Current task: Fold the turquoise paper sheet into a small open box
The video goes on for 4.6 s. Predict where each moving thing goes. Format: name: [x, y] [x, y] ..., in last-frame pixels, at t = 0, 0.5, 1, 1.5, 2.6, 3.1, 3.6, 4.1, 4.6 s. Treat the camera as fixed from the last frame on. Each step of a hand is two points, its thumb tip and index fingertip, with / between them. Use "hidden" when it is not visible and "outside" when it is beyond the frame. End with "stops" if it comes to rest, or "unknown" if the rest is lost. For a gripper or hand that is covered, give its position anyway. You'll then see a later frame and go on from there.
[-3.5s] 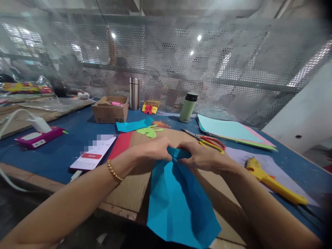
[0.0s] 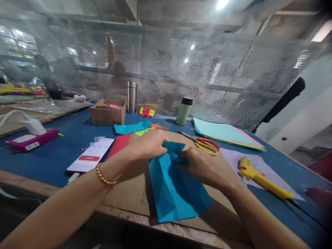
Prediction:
creased turquoise paper sheet: [177, 184] [177, 185] [180, 189] [185, 203] [181, 206] [180, 205] [180, 210] [179, 213] [189, 208]
left hand: [163, 149]/[161, 151] [165, 150]/[162, 153] [166, 153]/[161, 155] [171, 160]/[169, 163] [174, 161]/[180, 155] [162, 165]/[178, 153] [165, 169]/[170, 169] [167, 170]/[162, 170] [167, 167]/[163, 167]
right hand: [179, 163]/[185, 167] [186, 161]/[186, 166] [183, 156]/[190, 146] [179, 160]/[183, 164] [180, 164]/[181, 166] [182, 168]/[180, 168] [182, 171]/[183, 172] [183, 171]/[184, 172] [180, 166]/[181, 168]

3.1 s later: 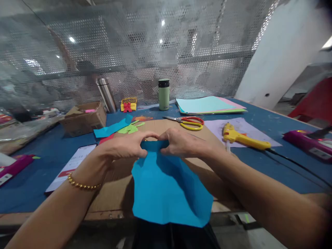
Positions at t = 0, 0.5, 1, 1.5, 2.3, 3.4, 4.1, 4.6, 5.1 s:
creased turquoise paper sheet: [169, 186] [168, 191] [167, 195] [177, 186] [177, 189] [170, 195] [174, 187] [177, 169] [172, 172]
left hand: [145, 155]/[161, 139] [148, 158]/[154, 156] [151, 158]/[146, 159] [151, 156]/[147, 156] unknown
right hand: [165, 152]/[164, 152] [165, 155]/[166, 155] [166, 155]/[167, 155] [164, 150]/[165, 152] [164, 149]/[160, 154] [161, 159]/[161, 151] [168, 156]/[157, 147] [175, 146]/[163, 139] [172, 142]/[165, 144]

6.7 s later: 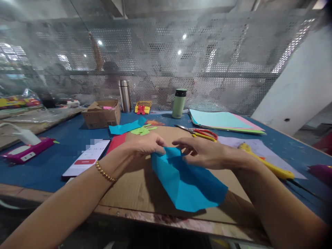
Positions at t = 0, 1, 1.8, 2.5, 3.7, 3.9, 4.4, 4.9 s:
creased turquoise paper sheet: [187, 182] [188, 189] [188, 202] [187, 198] [194, 203] [192, 212] [186, 171] [188, 175]
left hand: [165, 155]/[168, 156] [165, 160]/[170, 162] [165, 163]/[166, 165] [173, 162]/[164, 162] [169, 167]/[161, 166] [169, 166]/[162, 166] [177, 146]/[177, 135] [161, 155]/[158, 158]
right hand: [183, 158]/[172, 144] [189, 156]/[183, 161] [180, 161]/[179, 164] [187, 161]/[186, 165] [182, 165]/[189, 170] [177, 167]/[184, 171] [192, 144]/[196, 151] [184, 152]/[190, 159]

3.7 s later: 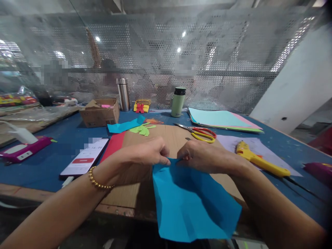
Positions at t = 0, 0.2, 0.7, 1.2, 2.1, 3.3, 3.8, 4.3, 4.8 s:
creased turquoise paper sheet: [192, 201] [191, 209] [185, 169] [186, 174] [181, 194] [179, 193] [180, 190] [183, 191] [181, 188]
left hand: [168, 165]/[160, 164] [168, 164]/[161, 164] [176, 145]/[176, 134] [160, 153]/[157, 156] [152, 165]/[156, 165] [157, 164]/[155, 166] [154, 159]/[157, 164] [158, 164]/[160, 165] [155, 168]/[156, 169]
right hand: [181, 164]/[187, 168] [176, 165]/[183, 169] [191, 142]/[195, 149] [182, 151]/[188, 157] [167, 166]/[163, 170] [165, 162]/[168, 168] [167, 161]/[167, 163] [174, 166]/[173, 167] [191, 168]/[190, 171]

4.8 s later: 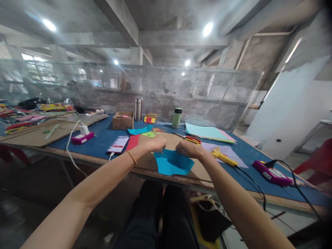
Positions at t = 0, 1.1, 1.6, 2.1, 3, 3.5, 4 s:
left hand: [160, 151]/[160, 153] [163, 152]/[162, 154] [159, 152]/[160, 154] [168, 154]/[167, 154] [166, 155]/[164, 154] [165, 154]/[163, 153] [160, 151]/[163, 153]
right hand: [179, 154]/[179, 156] [170, 152]/[166, 153] [177, 152]/[177, 154] [179, 153]/[178, 153] unknown

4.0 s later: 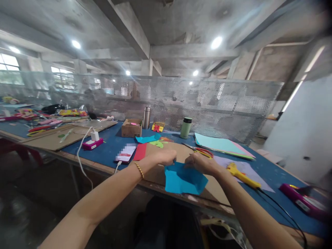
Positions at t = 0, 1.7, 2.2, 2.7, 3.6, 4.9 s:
creased turquoise paper sheet: [184, 179] [175, 176] [176, 178] [173, 178] [177, 180] [172, 162]
left hand: [169, 164]/[171, 167] [176, 164]/[177, 167] [176, 166]/[176, 168] [177, 169]/[176, 169] [181, 165]/[180, 168] [177, 155]/[176, 156]
right hand: [187, 167]/[191, 171] [192, 166]/[189, 169] [188, 168]/[189, 169] [188, 166]/[188, 170] [185, 165]/[184, 167] [188, 157]/[189, 160]

